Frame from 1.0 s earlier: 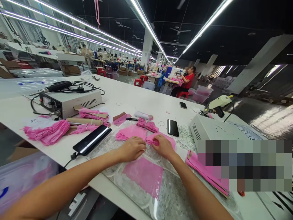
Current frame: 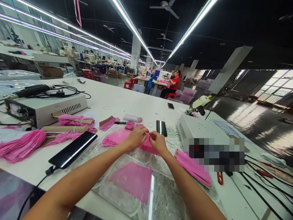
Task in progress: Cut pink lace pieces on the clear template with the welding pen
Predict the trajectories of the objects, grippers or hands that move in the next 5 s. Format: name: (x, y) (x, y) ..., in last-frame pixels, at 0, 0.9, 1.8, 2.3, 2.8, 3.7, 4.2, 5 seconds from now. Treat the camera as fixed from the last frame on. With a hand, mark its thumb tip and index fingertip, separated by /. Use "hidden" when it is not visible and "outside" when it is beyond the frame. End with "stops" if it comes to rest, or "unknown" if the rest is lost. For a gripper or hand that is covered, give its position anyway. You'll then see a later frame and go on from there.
pink lace piece: (133, 180) (133, 180) (133, 180) (132, 178) (127, 177) stops
pink lace piece: (148, 144) (180, 191) (180, 204) (184, 206) (180, 211) stops
pink fabric piece: (192, 165) (192, 165) (192, 165) (192, 165) (192, 165) (190, 161) (194, 163) (186, 205)
left hand: (148, 137)/(148, 135) (164, 193)/(168, 193) (167, 202)/(169, 203) (144, 213)/(156, 188) (176, 158)/(174, 159) (185, 154)/(184, 151) (182, 161)/(181, 163) (174, 208)/(174, 216)
right hand: (150, 137)/(148, 136) (207, 203)/(212, 219) outside (179, 208)/(171, 199) (208, 183)/(203, 180) (200, 170)/(199, 167) (209, 181)/(203, 177) outside

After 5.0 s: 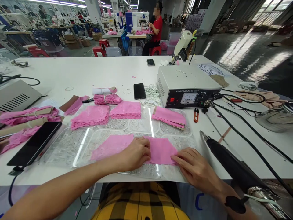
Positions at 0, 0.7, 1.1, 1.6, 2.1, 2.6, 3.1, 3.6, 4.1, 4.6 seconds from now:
pink fabric piece: (160, 150) (161, 150) (161, 150) (159, 149) (151, 151) (121, 153) (122, 152) (117, 153) (116, 150) (118, 149)
left hand: (149, 157)/(149, 162) (147, 155)/(147, 162) (147, 154)/(147, 162) (148, 153)/(147, 159) (148, 149)/(147, 154) (126, 145)/(123, 149) (118, 146)/(119, 145) (108, 145)/(113, 143) (105, 143)/(111, 140) (104, 144)/(110, 139)
right hand: (180, 161)/(171, 159) (183, 161)/(176, 161) (183, 161)/(176, 161) (169, 161)/(166, 160) (163, 146)/(156, 146) (135, 141)/(129, 139) (139, 146)/(136, 149) (135, 143)/(134, 146) (134, 137)/(132, 140) (136, 138)/(134, 139)

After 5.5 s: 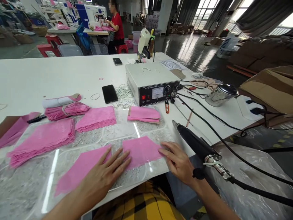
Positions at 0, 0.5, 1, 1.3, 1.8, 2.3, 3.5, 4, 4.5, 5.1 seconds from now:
black welding pen: (198, 145) (198, 145) (209, 143) (217, 139) (234, 154) (226, 153) (236, 154) (211, 158) (190, 162) (162, 168)
left hand: (114, 170)/(132, 160) (135, 161)/(149, 154) (149, 164)/(158, 150) stops

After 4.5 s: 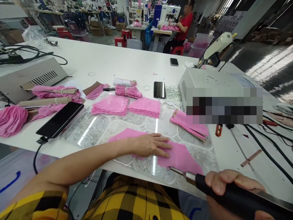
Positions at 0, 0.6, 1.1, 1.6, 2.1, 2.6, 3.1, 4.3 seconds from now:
black welding pen: (267, 209) (220, 187) (217, 185) (216, 186) (211, 180) (198, 172) (192, 168) (183, 169)
left hand: (155, 149)/(169, 157) (148, 152)/(162, 161) (148, 152)/(161, 161) (150, 152)/(162, 161) (131, 158)/(141, 152) (129, 164)/(139, 155) (129, 165)/(140, 154) (121, 154)/(132, 148)

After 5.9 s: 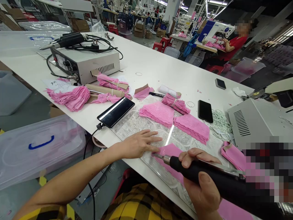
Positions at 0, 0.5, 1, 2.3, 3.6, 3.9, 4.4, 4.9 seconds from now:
black welding pen: (217, 179) (217, 180) (272, 203) outside outside outside outside (292, 199)
left hand: (147, 146)/(159, 152) (146, 146)/(159, 152) (142, 143)/(161, 151) (185, 169)/(190, 165) (185, 171)/(194, 165) (185, 170)/(194, 165) (184, 171)/(194, 164) (165, 163)/(174, 158)
right hand: (202, 170)/(201, 159) (199, 169)/(198, 164) (251, 191)/(244, 174) outside (281, 193)/(282, 183) (281, 193)/(281, 184) (280, 188)/(283, 183) (260, 176)/(261, 171)

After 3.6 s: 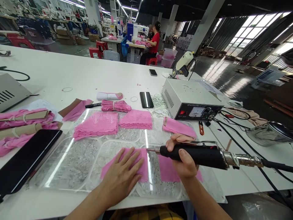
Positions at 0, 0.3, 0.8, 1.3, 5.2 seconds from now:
black welding pen: (195, 155) (194, 155) (195, 154) (182, 152) (142, 156)
left hand: (139, 172)/(145, 160) (139, 172)/(145, 160) (138, 172)/(144, 160) (116, 180)/(124, 169) unknown
right hand: (181, 150)/(180, 142) (181, 149)/(179, 143) (179, 147)/(178, 142) (168, 146)/(167, 142) (132, 153)/(131, 149)

